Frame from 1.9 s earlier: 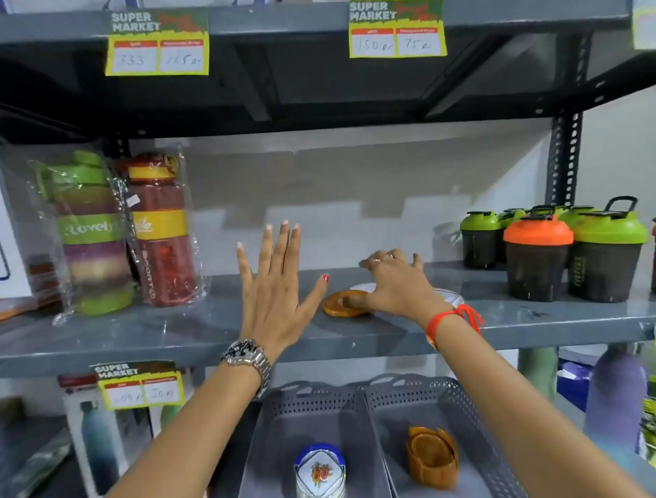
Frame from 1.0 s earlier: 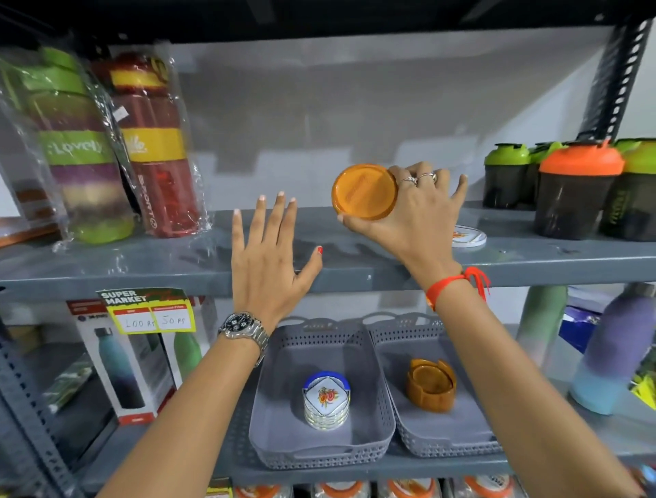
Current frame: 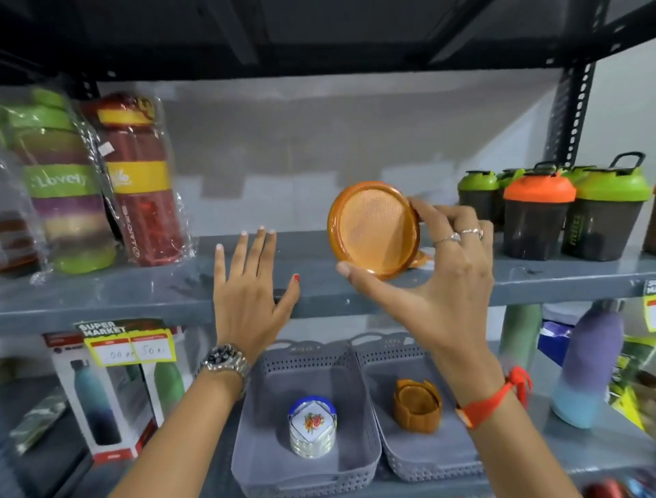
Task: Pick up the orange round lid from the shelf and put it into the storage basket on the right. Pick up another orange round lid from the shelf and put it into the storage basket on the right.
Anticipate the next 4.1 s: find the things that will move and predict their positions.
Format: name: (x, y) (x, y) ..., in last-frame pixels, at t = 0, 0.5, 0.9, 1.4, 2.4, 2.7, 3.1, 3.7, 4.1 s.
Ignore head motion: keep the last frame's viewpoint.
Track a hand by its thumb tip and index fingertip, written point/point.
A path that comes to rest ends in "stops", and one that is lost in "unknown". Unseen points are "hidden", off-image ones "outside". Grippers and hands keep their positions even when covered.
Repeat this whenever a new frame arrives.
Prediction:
orange round lid: (373, 230) (417, 381) (417, 393) (411, 395) (420, 396) (420, 396) (420, 396) (420, 396) hidden
orange round lid: (419, 259) (419, 259) (419, 259) (419, 259) (419, 259) (391, 256) (380, 219) (394, 139) (359, 312)
left hand: (293, 271)/(265, 232) (288, 273)/(268, 235) (288, 273)/(267, 235) (287, 274)/(268, 237) (289, 276)/(271, 240) stops
right hand: (345, 262)/(407, 206) (400, 397)/(440, 386) (404, 402)/(437, 391) (404, 394)/(432, 388) (381, 243)/(411, 235) (372, 261)/(414, 253) (351, 240)/(402, 196) (342, 191)/(446, 100) (328, 359)/(382, 263)

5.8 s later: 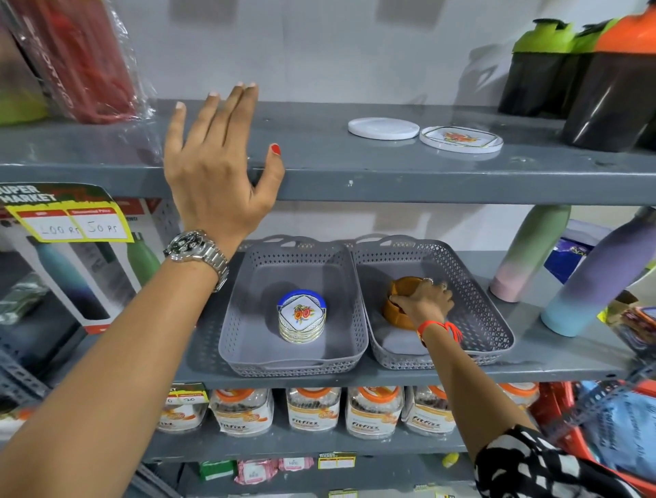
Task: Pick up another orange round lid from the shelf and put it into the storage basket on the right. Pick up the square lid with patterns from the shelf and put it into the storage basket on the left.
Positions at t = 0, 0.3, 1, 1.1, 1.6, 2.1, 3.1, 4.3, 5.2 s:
white lid with floral square pattern: (461, 139) (461, 139) (461, 139) (461, 139) (449, 136) (445, 62) (413, 86) (297, 309) (293, 311)
left hand: (267, 137)/(242, 80) (267, 139)/(242, 80) (269, 137)/(244, 81) (269, 137)/(243, 82) (271, 140)/(241, 87) (271, 139)/(240, 97) (270, 139)/(242, 79) stops

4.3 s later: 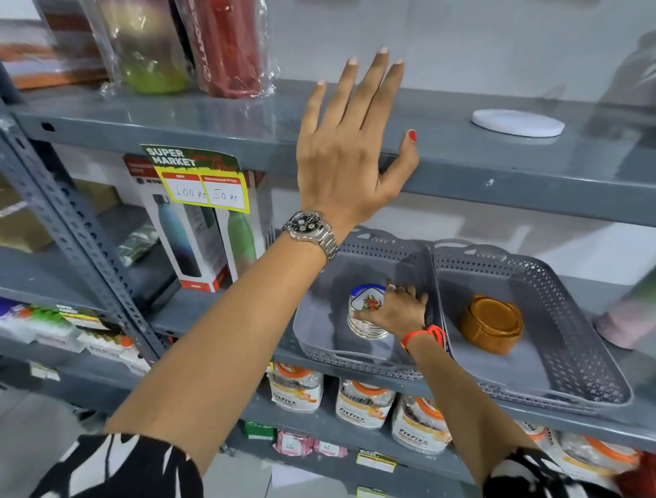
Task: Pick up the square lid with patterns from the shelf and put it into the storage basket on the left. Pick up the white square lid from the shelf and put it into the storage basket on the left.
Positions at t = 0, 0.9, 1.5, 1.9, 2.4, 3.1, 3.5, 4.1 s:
white lid with floral square pattern: (370, 304) (385, 309) (385, 309) (385, 309) (385, 309) (385, 309) (385, 309) hidden
white lid with floral square pattern: (518, 122) (518, 122) (517, 120) (598, 9) outside outside (436, 292) (374, 316)
left hand: (404, 123)/(389, 60) (407, 123)/(390, 59) (406, 127)/(387, 74) (404, 126)/(385, 75) (404, 131)/(382, 80) (403, 130)/(383, 77) stops
right hand: (351, 312)/(389, 284) (573, 106)/(572, 111) (485, 119)/(536, 114) (531, 54)/outside outside unknown

